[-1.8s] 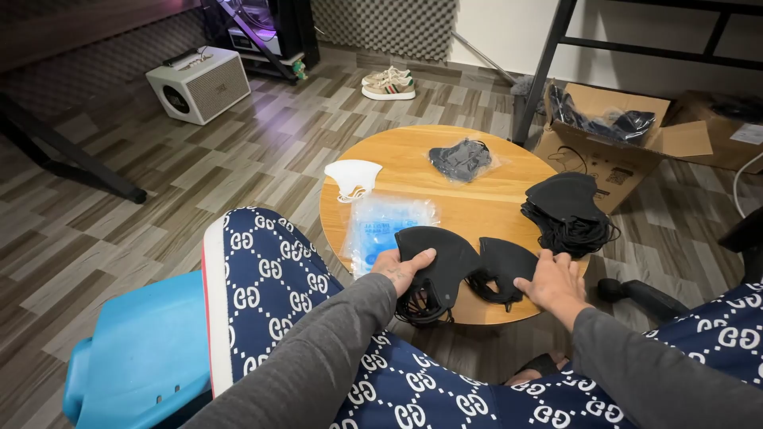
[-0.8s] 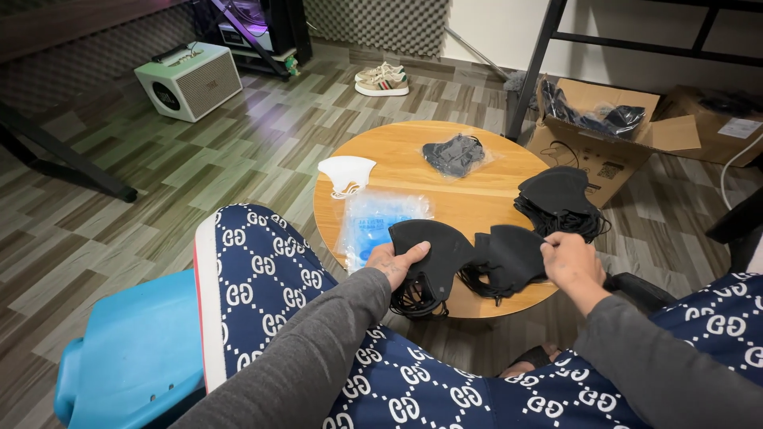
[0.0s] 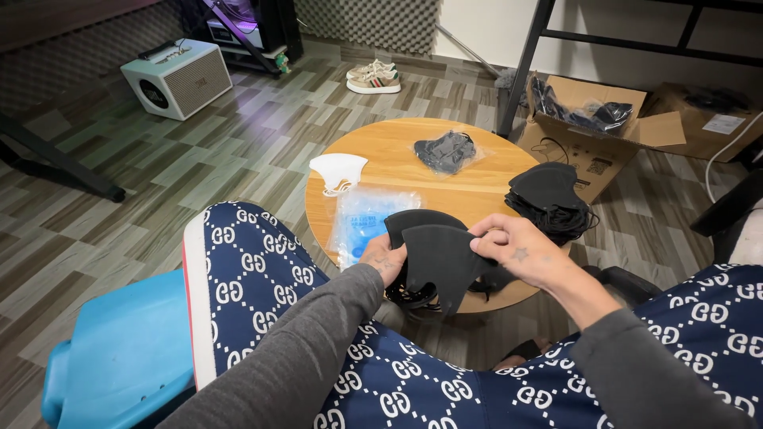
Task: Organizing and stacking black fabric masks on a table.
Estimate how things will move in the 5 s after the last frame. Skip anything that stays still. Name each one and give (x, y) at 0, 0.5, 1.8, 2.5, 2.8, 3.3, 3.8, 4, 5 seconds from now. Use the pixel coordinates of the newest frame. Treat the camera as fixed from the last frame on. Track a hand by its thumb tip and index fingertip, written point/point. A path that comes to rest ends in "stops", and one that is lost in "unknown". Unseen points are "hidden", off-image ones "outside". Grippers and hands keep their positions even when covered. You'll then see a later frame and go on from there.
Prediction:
stack of black masks: (417, 244) (430, 251) (440, 264) (430, 261) (432, 262) (424, 256) (429, 255) (432, 259) (442, 253)
black fabric mask: (444, 259) (442, 247) (445, 260) (436, 256) (437, 257) (429, 251) hidden hidden hidden
black fabric mask: (489, 256) (489, 256) (489, 256) (489, 256) (496, 255) (509, 238) (439, 254) (437, 253) (446, 246)
left hand: (425, 230)/(420, 235) (430, 219)/(429, 234) (447, 246)/(439, 254) (426, 249)/(417, 251) (426, 250)/(418, 250) (418, 243)/(409, 244) (432, 244)/(426, 243) (430, 243)/(425, 246) (414, 203)/(417, 203)
right hand: (480, 245)/(476, 238) (467, 235)/(472, 231) (456, 232)/(448, 238) (509, 263)/(527, 242) (511, 264)/(528, 245) (536, 226)/(538, 219) (470, 246)/(469, 240) (461, 244)/(467, 239) (466, 232)/(455, 236)

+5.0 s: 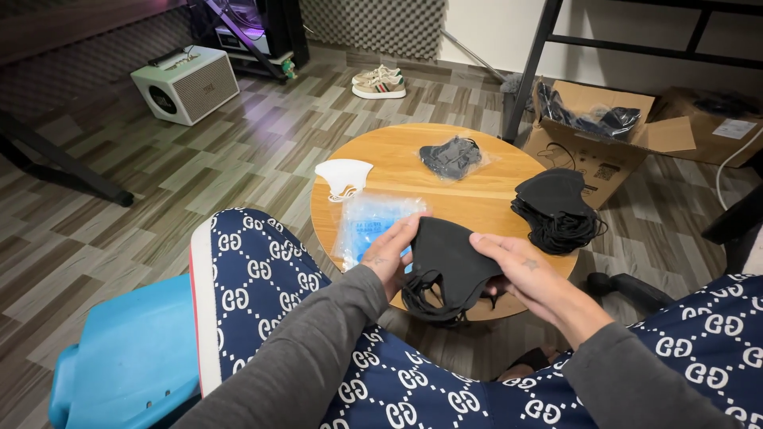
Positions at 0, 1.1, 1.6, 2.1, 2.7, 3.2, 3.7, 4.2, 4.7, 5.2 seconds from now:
stack of black masks: (449, 261) (438, 269) (436, 269) (435, 269) (427, 257) (435, 261) (443, 262) (453, 260) (448, 263) (453, 267)
black fabric mask: (454, 256) (444, 264) (442, 265) (441, 264) (431, 252) hidden hidden hidden hidden hidden
black fabric mask: hidden (497, 257) (497, 257) (505, 257) (528, 257) (451, 260) (451, 257) (458, 256) (454, 258) (456, 262)
left hand: (422, 211)/(425, 211) (432, 252)/(422, 264) (437, 253)/(425, 266) (436, 252)/(427, 265) (418, 241)/(417, 245) (442, 241)/(437, 260) (441, 200)/(435, 237) (435, 208)/(430, 220) (406, 205)/(427, 210) (445, 240)/(438, 242)
right hand: (473, 240)/(462, 244) (493, 273)/(507, 249) (516, 264)/(533, 246) (520, 263)/(538, 244) (550, 238)/(542, 246) (474, 242)/(476, 236) (472, 242)/(479, 240) (466, 236)/(456, 242) (470, 238)/(458, 244) (466, 233)/(465, 229)

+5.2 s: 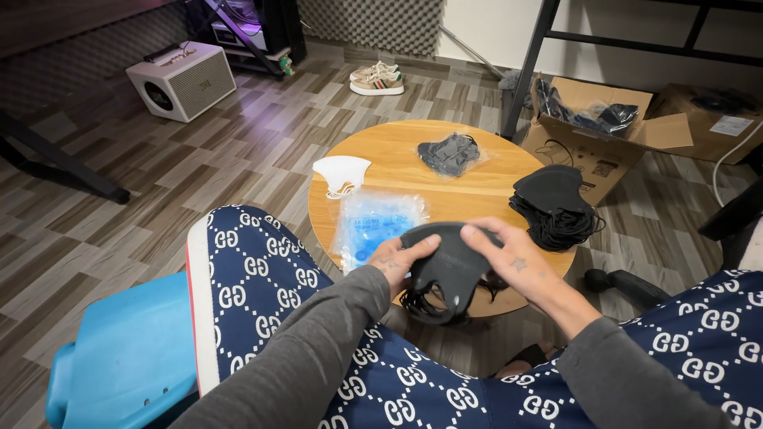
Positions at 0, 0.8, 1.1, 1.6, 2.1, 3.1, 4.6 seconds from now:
stack of black masks: (449, 263) (465, 246) (481, 248) (501, 255) (495, 257) (481, 253) (479, 259)
clear plastic bag: (378, 226) (378, 226) (378, 226) (378, 226) (378, 226) (393, 215) (428, 193)
left hand: (441, 236)/(435, 239) (455, 214)/(439, 223) (481, 223)/(453, 222) (377, 239)/(322, 234) (361, 251)/(334, 242) (400, 210)/(392, 202) (418, 188)/(411, 191)
right hand: (463, 230)/(462, 226) (458, 216)/(481, 228) (479, 219)/(495, 242) (500, 238)/(512, 251) (495, 241)/(508, 255) (472, 234)/(486, 243) (474, 247)/(479, 240)

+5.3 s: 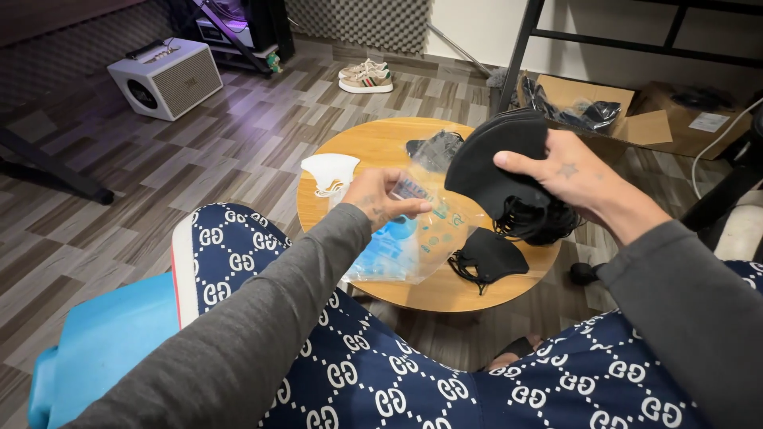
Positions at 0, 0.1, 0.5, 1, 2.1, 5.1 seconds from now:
stack of black masks: (503, 169) (496, 172) (473, 219) (461, 242) (467, 227) hidden
clear plastic bag: (432, 212) (432, 209) (446, 222) (461, 236) (472, 225) hidden
left hand: (433, 209)/(422, 198) (436, 208)/(425, 196) (452, 210)/(443, 200) (463, 215)/(462, 181) (462, 210)/(444, 208) (390, 215)/(390, 215)
right hand: (493, 154)/(502, 145) (473, 163)/(481, 154) (458, 221)/(459, 213) (461, 224)/(469, 231) (469, 206)/(456, 215) unknown

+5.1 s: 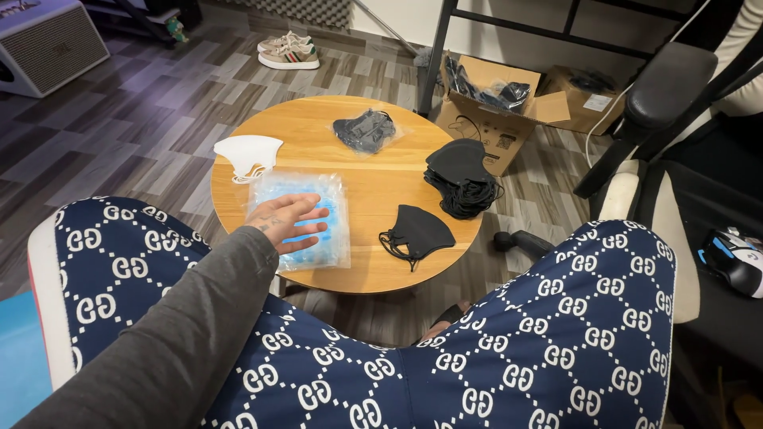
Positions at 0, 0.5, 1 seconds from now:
left hand: (315, 201)/(317, 200) (312, 209)/(312, 209) (309, 213)/(310, 214)

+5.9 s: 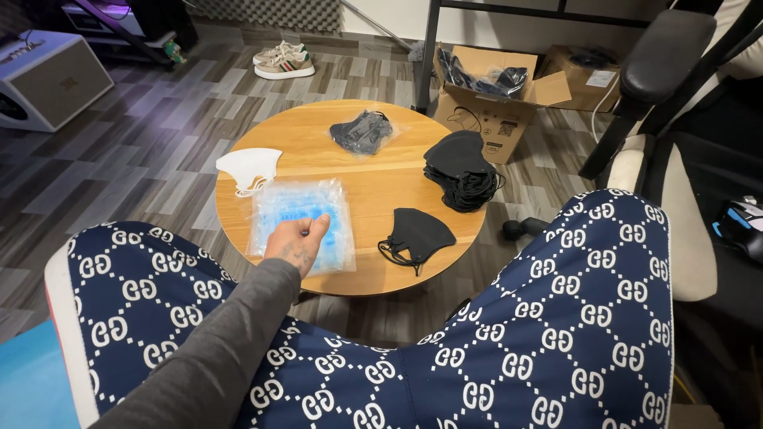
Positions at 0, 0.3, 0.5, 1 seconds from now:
stack of black masks: hidden hidden (645, 189) (432, 239)
left hand: (322, 216)/(314, 244) (413, 168)/(399, 182) (497, 159)/(479, 137) (415, 237)/(394, 230)

